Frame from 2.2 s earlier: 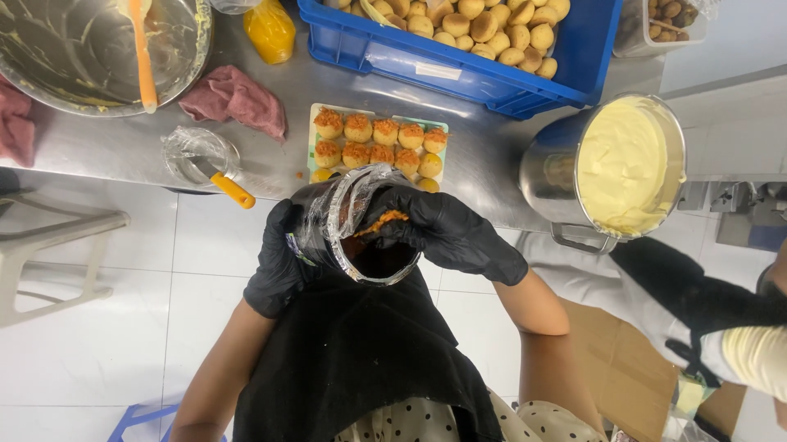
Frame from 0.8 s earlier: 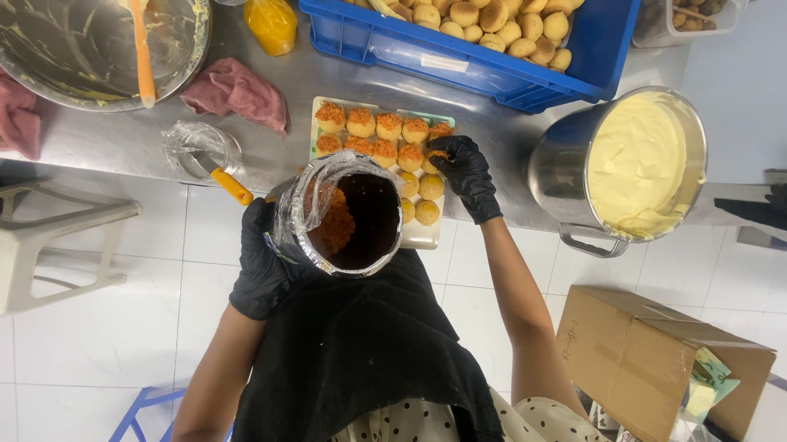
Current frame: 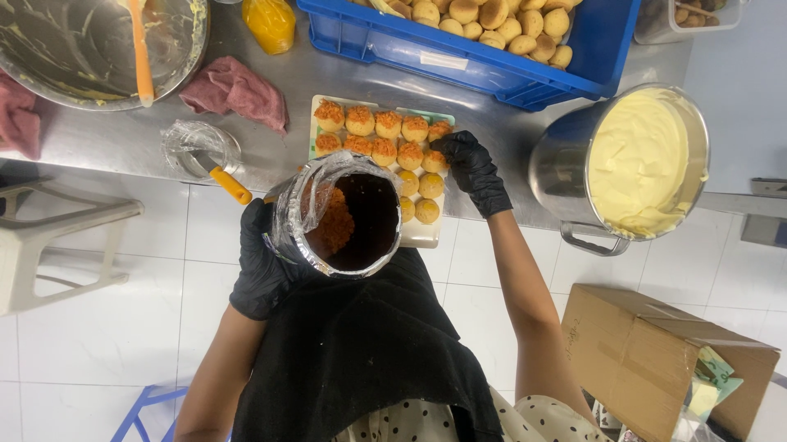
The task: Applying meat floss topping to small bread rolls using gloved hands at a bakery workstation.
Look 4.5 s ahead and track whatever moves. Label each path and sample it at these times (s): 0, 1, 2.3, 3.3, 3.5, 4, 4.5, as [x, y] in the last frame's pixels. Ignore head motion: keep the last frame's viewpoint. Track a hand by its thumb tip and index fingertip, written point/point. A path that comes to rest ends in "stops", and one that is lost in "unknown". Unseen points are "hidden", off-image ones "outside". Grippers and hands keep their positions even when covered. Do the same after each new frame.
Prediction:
black can of meat floss with foil rim: [334, 216] [332, 214] [329, 215] [323, 210] [320, 207] [319, 213] [312, 230]
left hand: [255, 202]/[286, 189] [251, 200]/[287, 187] [246, 202]/[280, 195] [240, 197]/[279, 181] [234, 196]/[279, 176] [231, 197]/[277, 174] [233, 213]/[282, 171]
right hand: [450, 159]/[436, 147] [445, 162]/[439, 144] [447, 157]/[442, 142] [446, 173]/[451, 152] [453, 168]/[453, 151] [445, 194]/[437, 187] [337, 245]/[334, 213]

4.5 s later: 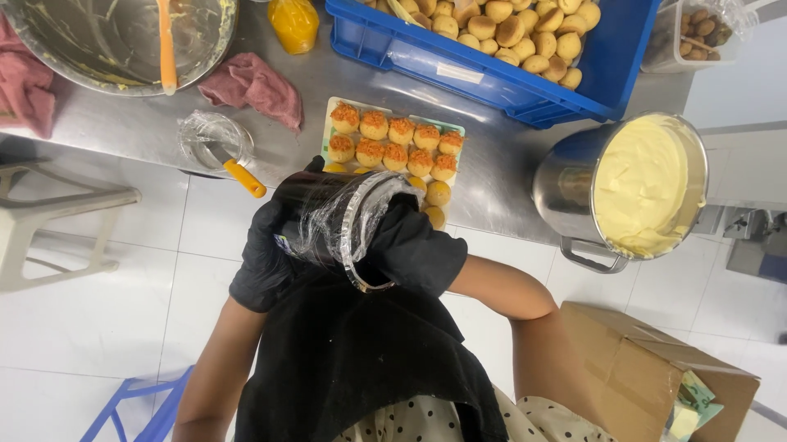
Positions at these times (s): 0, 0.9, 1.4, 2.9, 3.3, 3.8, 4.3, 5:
black can of meat floss with foil rim: [341, 225] [348, 223] [341, 234] [338, 224] [305, 215] [216, 227] stops
pinch of orange meat floss: hidden [373, 243] hidden [364, 235] [407, 196] [363, 184] [338, 177] [336, 179]
left hand: [271, 200]/[315, 166] [271, 195]/[326, 171] [267, 200]/[323, 171] [257, 200]/[314, 163] [210, 203]/[271, 169] [141, 249]/[155, 206] [160, 254]/[140, 230] [131, 251]/[149, 207]
right hand: [363, 242]/[363, 209] [392, 247]/[375, 208] [386, 246]/[372, 219] [381, 241]/[367, 213] [423, 201]/[410, 169] [347, 177]/[347, 168] [347, 177]/[342, 165] [342, 172]/[339, 166]

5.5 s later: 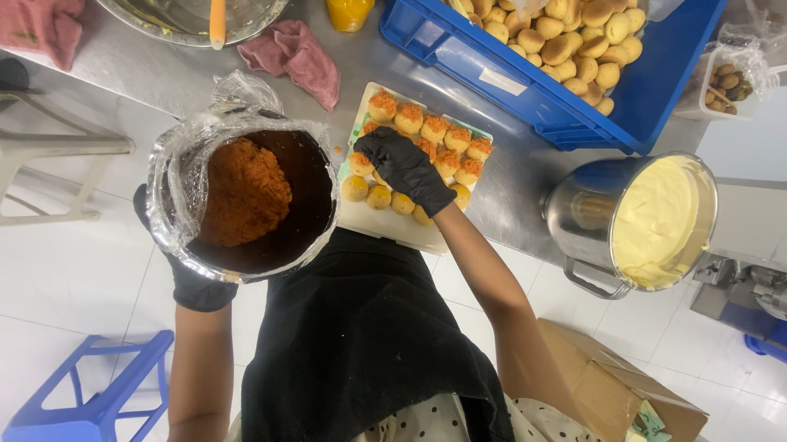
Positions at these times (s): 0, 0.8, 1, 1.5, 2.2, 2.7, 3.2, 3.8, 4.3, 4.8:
black can of meat floss with foil rim: [243, 194] [367, 218] [369, 218] [361, 217] [360, 208] [364, 204] [284, 180] [268, 182] stops
pinch of orange meat floss: hidden hidden hidden hidden [420, 226] [409, 218] [428, 190] [397, 175] [380, 167] [384, 167]
left hand: [149, 196]/[188, 153] [310, 205]/[332, 153] [316, 200]/[342, 159] [307, 193]/[335, 154] [288, 174]/[340, 148] [289, 170]/[344, 147] [169, 174]/[222, 137] [155, 181]/[206, 143] stops
right hand: [369, 153]/[361, 147] [391, 247]/[378, 238] [389, 241]/[376, 227] [387, 239]/[374, 211] [426, 229]/[415, 204] [422, 224]/[422, 197] [434, 190]/[437, 171] [390, 167]/[390, 158] [382, 177]/[379, 161] [392, 173]/[384, 153]

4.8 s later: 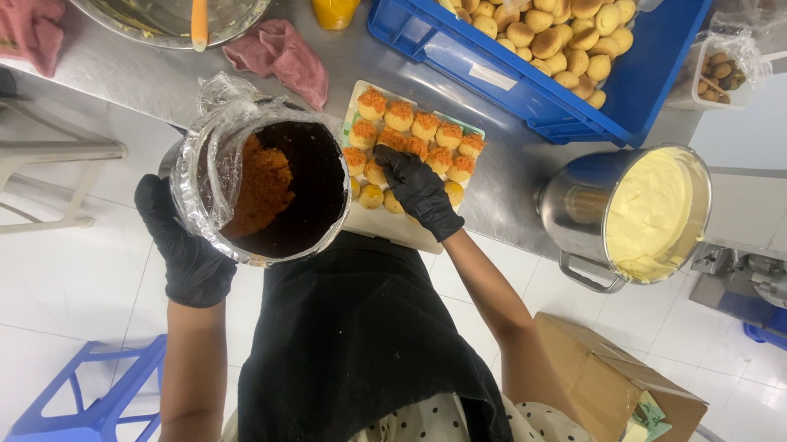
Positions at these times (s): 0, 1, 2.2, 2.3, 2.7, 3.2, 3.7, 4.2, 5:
left hand: [140, 181]/[193, 139] [140, 181]/[183, 153] [143, 185]/[185, 157] [141, 183]/[186, 155] [139, 181]/[182, 155] [137, 185]/[188, 152] [133, 186]/[189, 148] [137, 185]/[185, 157] [135, 184]/[184, 141]
right hand: [386, 171]/[377, 150] [394, 169]/[380, 151] [380, 167]/[371, 141] [386, 164]/[378, 140] [391, 165]/[380, 138] [377, 166]/[365, 141] [371, 167]/[366, 139] [388, 167]/[389, 139] [399, 154]/[405, 132]

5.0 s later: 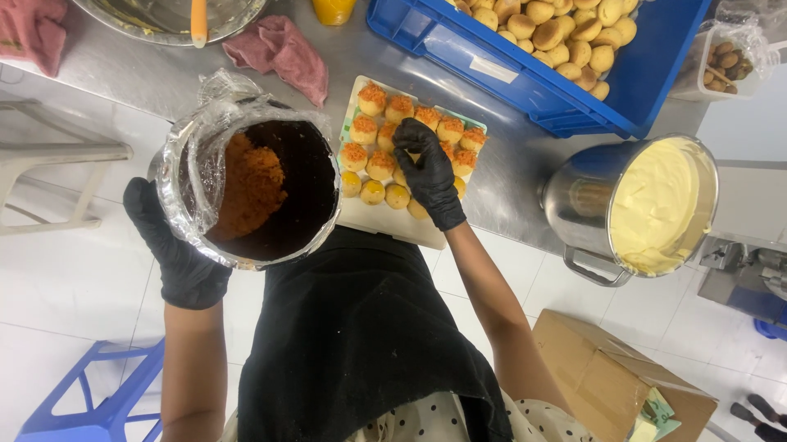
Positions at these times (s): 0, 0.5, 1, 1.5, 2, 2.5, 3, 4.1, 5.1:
black can of meat floss with foil rim: [247, 184] [244, 184] [251, 188] [261, 186] [284, 193] [348, 210] [340, 208] [346, 198] [320, 174]
pinch of orange meat floss: hidden hidden hidden hidden hidden hidden hidden [385, 213] [406, 169]
left hand: [129, 185]/[179, 142] [124, 187]/[181, 144] [135, 184]/[190, 147] [146, 175]/[200, 140] [170, 178]/[231, 126] [293, 192]/[321, 147] [281, 178]/[315, 145] [275, 165]/[322, 141] [227, 156]/[275, 129]
right hand: [397, 152]/[402, 129] [395, 156]/[400, 132] [400, 162]/[406, 143] [403, 167]/[403, 149] [451, 158]/[453, 127] [365, 232]/[357, 207] [372, 215]/[357, 188] [392, 217]/[384, 201] [407, 174]/[406, 163]

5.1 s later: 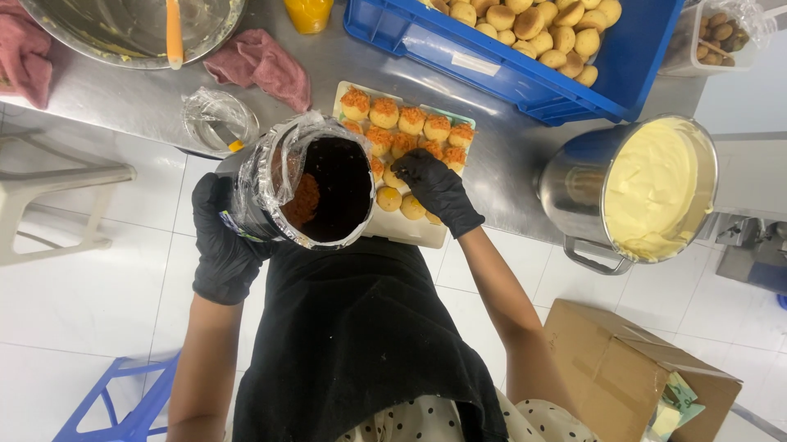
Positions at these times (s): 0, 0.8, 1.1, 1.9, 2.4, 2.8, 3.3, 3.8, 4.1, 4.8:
black can of meat floss with foil rim: [301, 184] [298, 185] [295, 184] [290, 185] [289, 185] [286, 184] [286, 183] [300, 200] [358, 221] [386, 224]
left hand: [205, 175]/[255, 144] [199, 178]/[250, 160] [201, 175]/[249, 152] [192, 179]/[241, 154] [191, 179]/[235, 157] [185, 176]/[231, 153] [188, 173]/[233, 150] [199, 181]/[258, 138] [301, 199]/[331, 167] [336, 203]/[354, 197]
right hand: [398, 175]/[397, 165] [411, 178]/[393, 159] [411, 176]/[395, 161] [398, 189]/[390, 164] [396, 181]/[393, 158] [405, 182]/[408, 177] [404, 177]/[396, 167] [430, 174]/[423, 155] [400, 261]/[396, 250] [405, 224]/[400, 218]

